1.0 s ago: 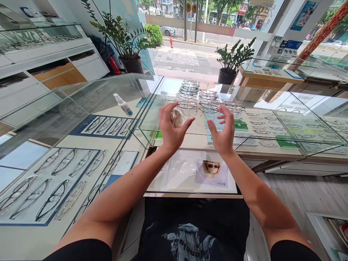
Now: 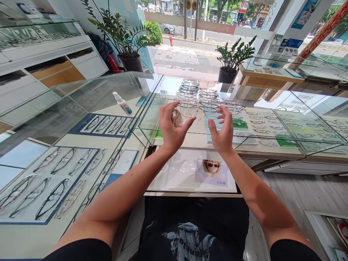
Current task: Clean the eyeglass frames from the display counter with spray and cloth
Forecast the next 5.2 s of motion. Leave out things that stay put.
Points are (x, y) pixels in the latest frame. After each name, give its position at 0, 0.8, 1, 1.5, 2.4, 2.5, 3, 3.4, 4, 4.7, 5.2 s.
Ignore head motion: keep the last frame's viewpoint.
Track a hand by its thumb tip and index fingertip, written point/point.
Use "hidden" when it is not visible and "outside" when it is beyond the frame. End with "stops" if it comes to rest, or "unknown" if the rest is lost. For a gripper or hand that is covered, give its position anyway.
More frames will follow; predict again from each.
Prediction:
thin metal eyeglasses: (200, 110) (201, 109) (200, 109) (199, 108) (200, 109) (200, 109) (201, 109) (204, 116) (207, 122) (219, 113) (217, 111)
beige cleaning cloth: (177, 117) (178, 116) (177, 117) (176, 117) (178, 117) (179, 117) (181, 118) (186, 120) (190, 123) (171, 120) (164, 118)
left hand: (197, 121)/(179, 102) (195, 119)/(180, 101) (195, 120)/(179, 101) (194, 121)/(177, 100) (195, 120)/(181, 102) (195, 121)/(181, 102) (197, 121)/(183, 101) (202, 124)/(192, 105) (205, 129)/(198, 109) (171, 111)/(162, 99) (223, 113)/(215, 117)
right hand: (209, 120)/(219, 105) (209, 121)/(221, 103) (209, 120)/(221, 104) (208, 121)/(220, 104) (224, 111)/(217, 110) (224, 111)/(217, 110) (223, 111)/(218, 112) (218, 115)/(216, 115) (212, 124)/(210, 126) (218, 111)/(217, 114) (217, 113)/(213, 114)

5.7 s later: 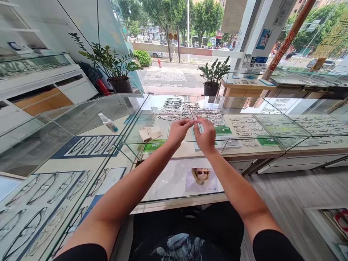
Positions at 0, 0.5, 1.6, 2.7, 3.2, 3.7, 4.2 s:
thin metal eyeglasses: (195, 119) (189, 121) (216, 116) (215, 116) (214, 113) hidden hidden
left hand: (198, 121)/(194, 124) (189, 118)/(187, 122) (211, 120)/(212, 121) (212, 119)/(212, 120) (213, 117)/(212, 116) (213, 114)/(213, 113) (217, 122)/(215, 122)
right hand: (196, 123)/(192, 123) (234, 123)/(237, 121) (238, 123)/(247, 121) stops

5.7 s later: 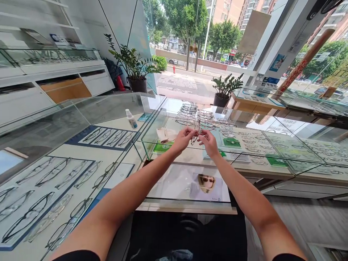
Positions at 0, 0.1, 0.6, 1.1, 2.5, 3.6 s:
thin dark-rimmed eyeglasses: (196, 133) (198, 135) (198, 133) (198, 134) (196, 134) (189, 128)
right hand: (198, 134)/(199, 131) (200, 135)/(199, 135) (199, 136)/(198, 135) (200, 135)/(201, 136) (201, 137)/(197, 131) (201, 138)/(201, 139)

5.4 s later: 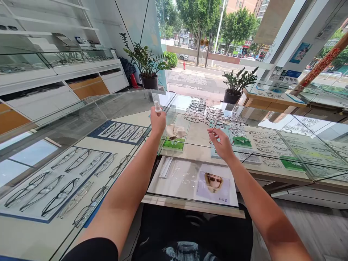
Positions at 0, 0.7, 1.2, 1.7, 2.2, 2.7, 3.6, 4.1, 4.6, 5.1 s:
thin dark-rimmed eyeglasses: (213, 130) (211, 136) (210, 137) (215, 137) (213, 138) (212, 138) (211, 139) stops
small white spray bottle: hidden (196, 131) (196, 131) (197, 132) (165, 119) (166, 120) (169, 118) stops
right hand: (210, 133)/(206, 132) (209, 133)/(204, 139) (210, 133)/(202, 139) (216, 128)/(208, 133) (216, 129)/(209, 133) (215, 129)/(208, 134) (213, 132)/(206, 136) stops

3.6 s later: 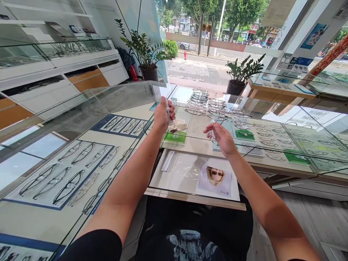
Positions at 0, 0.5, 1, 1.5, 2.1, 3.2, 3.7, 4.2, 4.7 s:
beige cleaning cloth: (178, 125) (178, 125) (178, 125) (178, 125) (178, 125) (180, 124) (177, 122) (205, 120) (206, 135)
small white spray bottle: (167, 110) (168, 111) (167, 111) (166, 109) (137, 108) (136, 111) stops
left hand: (163, 90)/(169, 106) (166, 93)/(170, 104) (162, 90)/(169, 106) (172, 95)/(168, 106) (139, 107)/(138, 104) (180, 133)/(172, 122) (173, 115)/(169, 118) (186, 109)/(183, 112) (205, 124)/(200, 124)
right hand: (214, 124)/(207, 129) (213, 124)/(206, 130) (213, 125)/(206, 130) (213, 125)/(206, 131) (214, 124)/(207, 130) (214, 124)/(207, 129) (214, 124)/(207, 130) (221, 120)/(212, 125) (224, 118)/(214, 124)

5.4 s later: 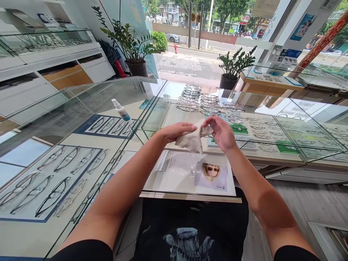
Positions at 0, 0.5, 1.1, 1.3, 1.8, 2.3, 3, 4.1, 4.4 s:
beige cleaning cloth: (191, 138) (193, 128) (196, 117) (194, 116) (194, 120) (189, 118) (192, 119) (197, 123) (198, 124)
right hand: (215, 115)/(207, 122) (225, 111)/(216, 115) (224, 112)/(215, 116) (221, 113)/(213, 118) (221, 114)/(214, 119) (214, 117)/(207, 124) (203, 123)/(199, 133) (200, 127)/(197, 136) (200, 127)/(198, 136)

